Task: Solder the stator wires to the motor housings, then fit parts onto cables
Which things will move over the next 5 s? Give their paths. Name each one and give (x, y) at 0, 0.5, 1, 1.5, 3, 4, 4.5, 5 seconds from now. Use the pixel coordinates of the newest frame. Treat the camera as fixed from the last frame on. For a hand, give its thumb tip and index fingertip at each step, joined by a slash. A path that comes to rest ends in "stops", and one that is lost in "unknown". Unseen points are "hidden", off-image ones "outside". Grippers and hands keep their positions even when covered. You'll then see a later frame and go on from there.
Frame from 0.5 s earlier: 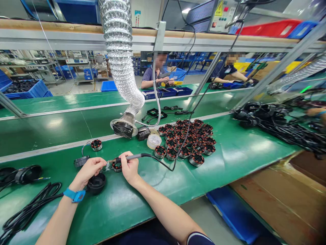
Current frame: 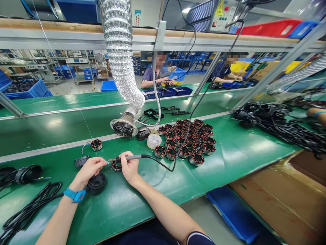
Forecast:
soldering iron: (130, 157) (117, 162) (114, 166) (115, 165) (122, 163) (133, 164) (133, 164) (136, 163)
right hand: (123, 154)/(120, 158) (112, 161)/(108, 153) (111, 163)/(104, 157) (113, 166)/(107, 156) (113, 170)/(115, 155) (127, 160)/(121, 163) (127, 160)/(121, 163) (129, 158)/(123, 161)

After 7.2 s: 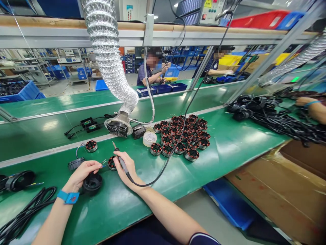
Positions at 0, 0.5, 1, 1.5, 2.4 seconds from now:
soldering iron: (122, 163) (115, 163) stops
left hand: (104, 165)/(100, 171) (105, 163)/(105, 164) (105, 165)/(101, 170) (105, 163)/(104, 168) (105, 159)/(106, 166)
right hand: (115, 160)/(113, 153) (108, 171)/(107, 155) stops

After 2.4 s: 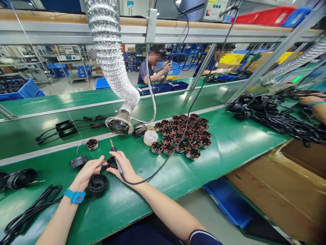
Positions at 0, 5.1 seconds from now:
soldering iron: (117, 162) (163, 176)
solder wire: (79, 133) (8, 167)
copper-wound stator: (112, 162) (46, 124)
black motor housings with cable: (97, 184) (10, 134)
black motor housings with cable: (23, 178) outside
left hand: (106, 157)/(107, 165) outside
right hand: (107, 170)/(109, 153) (158, 176)/(155, 168)

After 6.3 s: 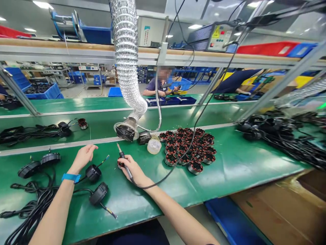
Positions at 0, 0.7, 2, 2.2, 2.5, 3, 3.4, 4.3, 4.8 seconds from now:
soldering iron: (126, 165) (128, 158) (119, 156) (119, 156) (120, 156) (118, 156) (118, 156) (114, 151) (111, 153)
solder wire: (90, 132) (104, 133) (99, 135) (98, 135) (99, 136) (104, 133) (105, 133) (101, 134) (101, 134)
copper-wound stator: (121, 163) (120, 162) (113, 156) (113, 156) (113, 156) (113, 156) (113, 157) hidden hidden
left hand: (96, 147)/(98, 152) (115, 170)/(111, 174) (109, 156)/(108, 161) (109, 163)/(106, 168) (110, 157)/(109, 162) (100, 167)/(101, 170) (105, 165)/(103, 170) (105, 156)/(105, 159) (106, 159)/(104, 163)
right hand: (123, 169)/(118, 162) (122, 165)/(119, 152) (110, 162)/(112, 150) (110, 162)/(112, 150) (110, 161)/(112, 149) (111, 161)/(111, 151) (112, 161)/(111, 151) (106, 154)/(108, 146) (105, 155)/(104, 148)

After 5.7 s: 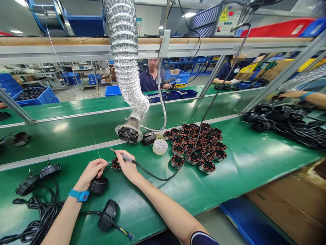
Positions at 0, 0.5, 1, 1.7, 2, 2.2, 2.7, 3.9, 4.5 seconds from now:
soldering iron: (126, 158) (129, 158) (130, 158) (127, 159) (118, 159) (116, 161) (116, 162) (119, 161) (129, 160)
right hand: (118, 153)/(115, 153) (122, 154)/(117, 161) (123, 153)/(117, 160) (119, 153)/(114, 155) (112, 160)/(109, 152) (111, 161)/(106, 154) (113, 161)/(107, 156) (114, 161)/(111, 154) (122, 157)/(118, 161)

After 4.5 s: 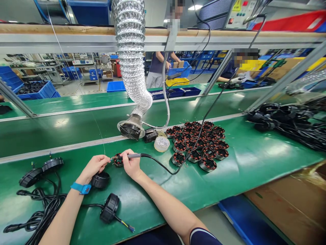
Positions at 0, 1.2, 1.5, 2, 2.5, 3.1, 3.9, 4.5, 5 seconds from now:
soldering iron: (131, 156) (132, 154) (129, 155) (118, 158) (118, 160) (117, 161) (122, 161) (122, 161) (127, 162)
right hand: (124, 153)/(120, 157) (126, 151)/(122, 156) (121, 151)/(117, 152) (114, 158)/(109, 151) (114, 159)/(109, 153) (115, 163)/(109, 155) (118, 161)/(115, 154) (115, 165)/(116, 151) (120, 160)/(119, 155)

